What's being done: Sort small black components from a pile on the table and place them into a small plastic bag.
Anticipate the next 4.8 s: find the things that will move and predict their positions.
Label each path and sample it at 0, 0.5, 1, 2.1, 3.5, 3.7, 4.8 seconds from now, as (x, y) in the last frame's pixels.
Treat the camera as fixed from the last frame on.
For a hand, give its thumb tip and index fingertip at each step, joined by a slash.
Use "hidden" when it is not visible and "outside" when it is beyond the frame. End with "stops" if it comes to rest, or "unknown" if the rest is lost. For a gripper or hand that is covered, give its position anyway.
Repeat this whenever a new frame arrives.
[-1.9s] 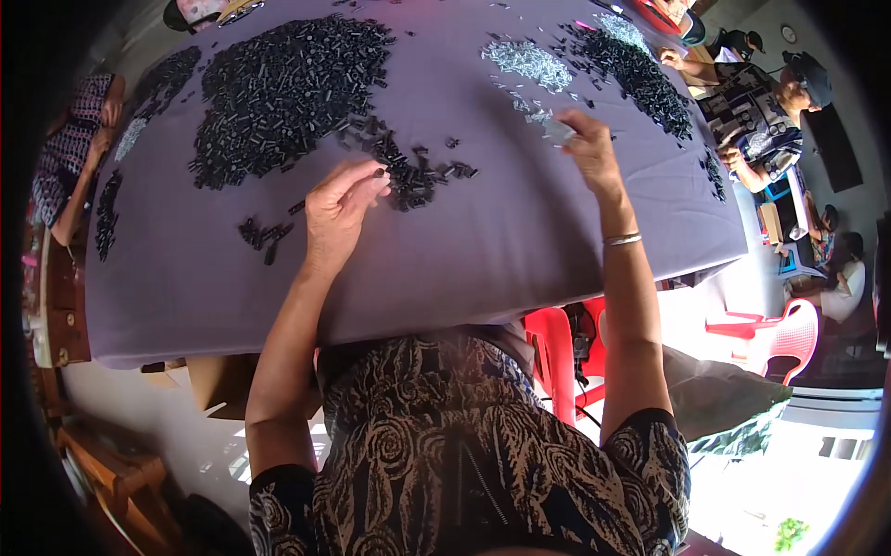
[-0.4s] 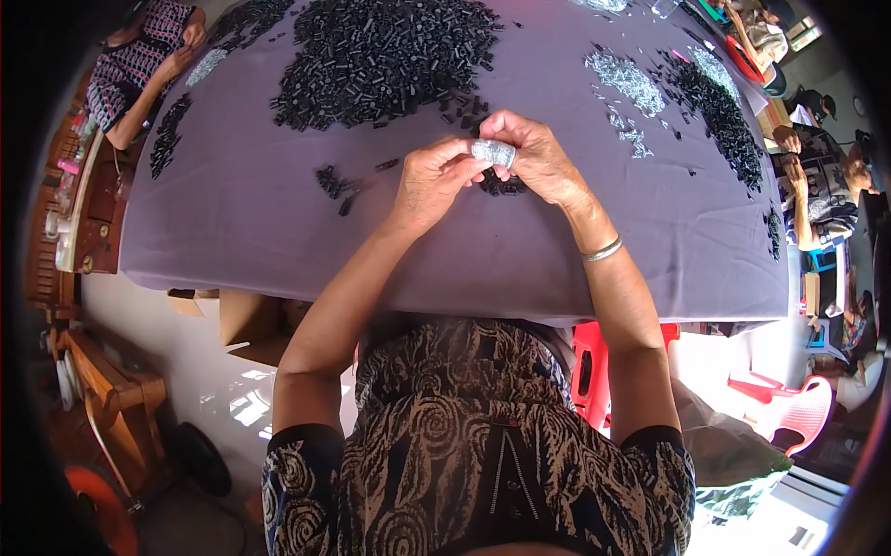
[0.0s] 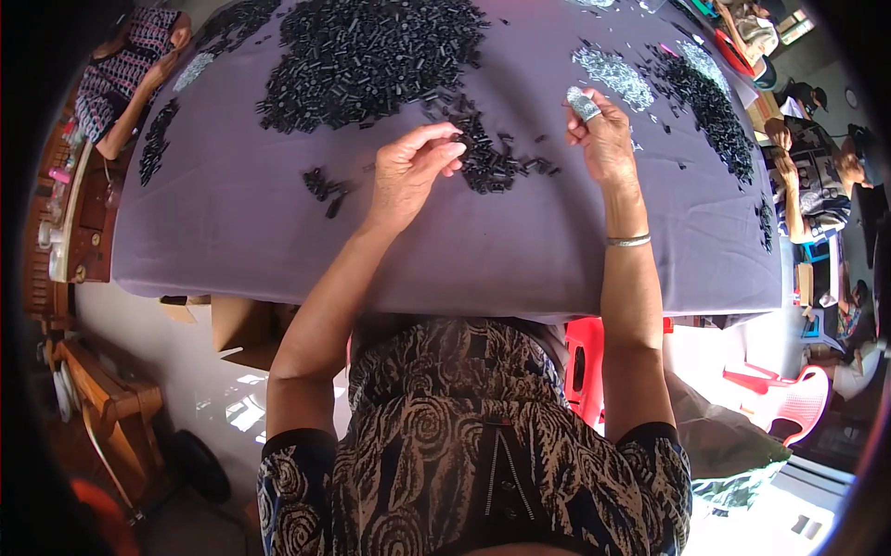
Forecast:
left hand: (457, 148)/(459, 132) (456, 153)/(460, 138) (467, 157)/(473, 146) (466, 157)/(471, 143) (485, 183)/(490, 142) (483, 181)/(489, 164) (466, 180)/(469, 163)
right hand: (575, 97)/(567, 103) (554, 132)/(551, 123) (544, 139)/(546, 132) (486, 145)/(476, 136) (478, 148)/(474, 180) (467, 164)/(461, 189) (455, 160)/(458, 198)

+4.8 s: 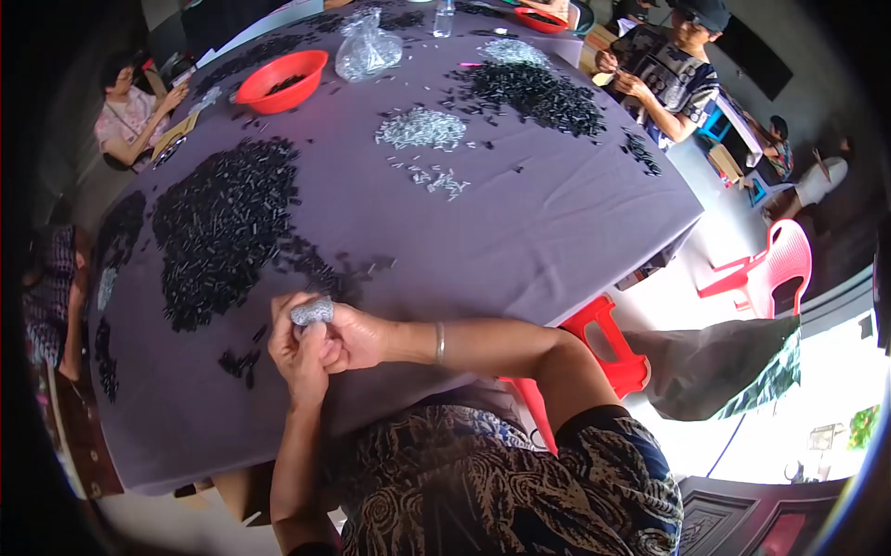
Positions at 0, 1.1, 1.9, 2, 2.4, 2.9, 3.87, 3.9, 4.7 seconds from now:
small black plastic tube: hidden hidden hidden hidden hidden (345, 264) (317, 270) (314, 270) (329, 269)
left hand: (317, 319)/(313, 303) (253, 350)/(241, 339) (311, 281)/(307, 269) (304, 279)/(297, 271) (307, 276)/(313, 281) (332, 286)/(319, 268) (315, 282)/(314, 269) (313, 281)/(312, 268) (328, 277)/(327, 264)
right hand: (302, 306)/(323, 333) (352, 259)/(356, 256) (369, 242)/(364, 237) (372, 237)/(368, 232) (369, 243)/(364, 237) (352, 267)/(350, 259) (438, 179)/(436, 172) (456, 173)/(454, 166) (427, 210)/(409, 213)

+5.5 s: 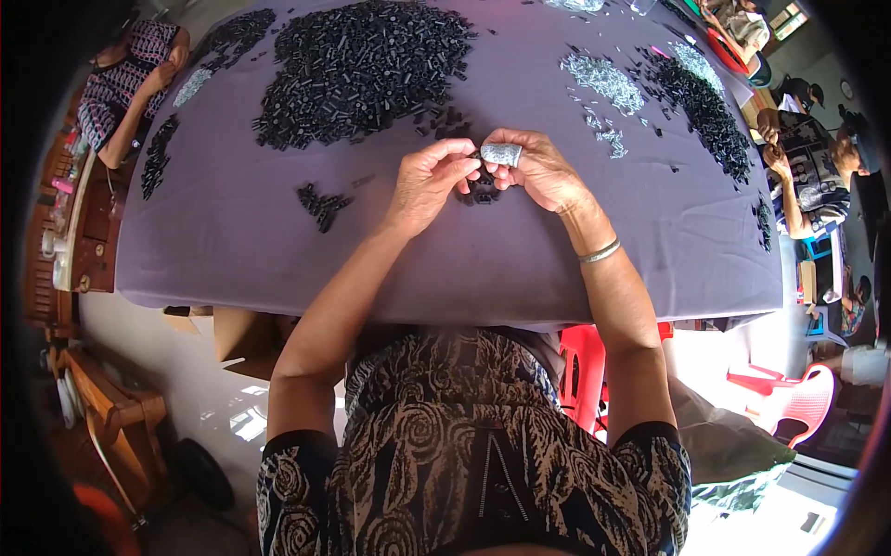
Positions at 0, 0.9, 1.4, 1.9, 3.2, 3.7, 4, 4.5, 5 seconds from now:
small black plastic tube: (475, 156) (458, 141) (458, 144) (460, 147) (473, 154) (472, 158) (472, 151) (488, 149) hidden
left hand: (473, 163)/(476, 149) (455, 149)/(455, 137) (456, 151)/(458, 135) (459, 154)/(461, 139) (471, 164)/(476, 149) (471, 166)/(475, 154) (470, 161)/(473, 149) (486, 162)/(490, 146) (518, 151)/(525, 141)
right hand: (488, 149)/(485, 155) (548, 106)/(546, 120) (544, 164)/(541, 160) (542, 180)/(545, 172) (490, 154)/(486, 146) (491, 159)/(484, 149) (488, 157)/(482, 142) (501, 137)/(490, 171) (517, 138)/(489, 166)

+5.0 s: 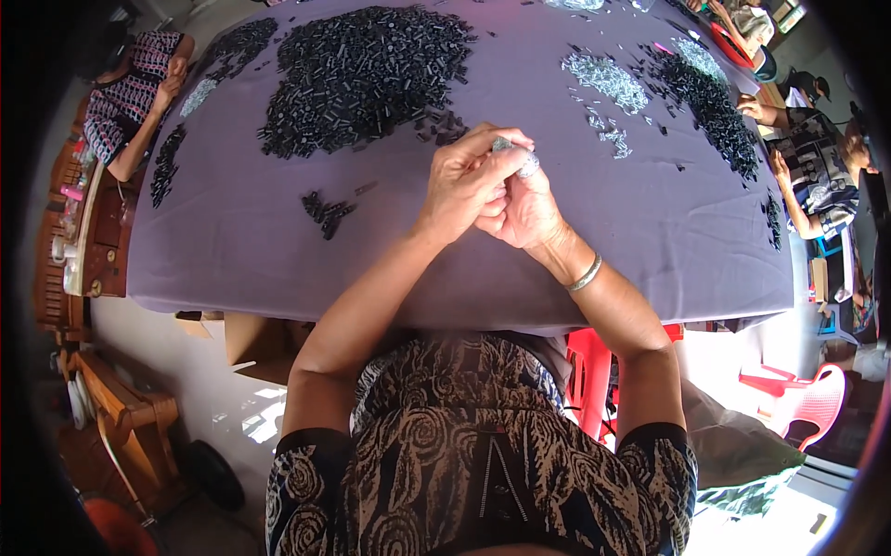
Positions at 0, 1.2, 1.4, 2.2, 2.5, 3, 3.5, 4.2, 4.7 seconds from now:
small black plastic tube: hidden hidden hidden hidden (506, 177) (504, 169) (502, 168) (478, 154) (480, 157)
left hand: (515, 155)/(522, 145) (347, 194)/(335, 176) (395, 192)/(390, 174) (491, 177)/(495, 158) (503, 184)/(504, 161) (493, 176)/(498, 162) (488, 172)/(497, 160) (475, 163)/(475, 147) (482, 165)/(479, 151)
right hand: (514, 142)/(487, 171) (547, 130)/(543, 132) (548, 164)/(544, 161) (528, 179)/(528, 168) (518, 181)/(520, 166) (527, 186)/(520, 159) (519, 181)/(520, 161) (549, 154)/(548, 144) (541, 159)/(543, 150)

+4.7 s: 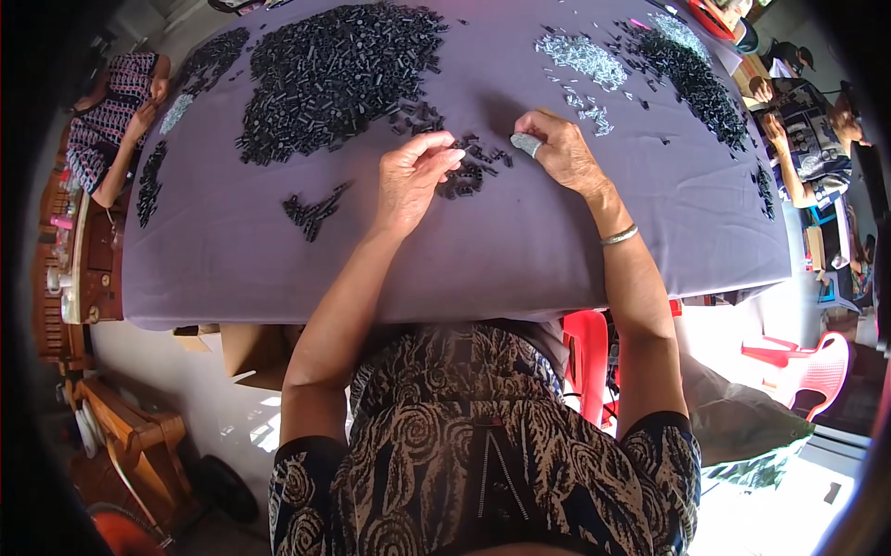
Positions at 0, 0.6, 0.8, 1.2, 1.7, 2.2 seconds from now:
left hand: (459, 154)/(455, 140) (453, 155)/(450, 141) (453, 156)/(450, 142) (459, 160)/(457, 147) (472, 166)/(468, 150) (473, 163)/(473, 152)
right hand: (520, 143)/(522, 134) (608, 124)/(602, 113) (607, 131)/(604, 123) (590, 136)/(589, 130) (492, 142)/(489, 140) (486, 150)/(482, 144)

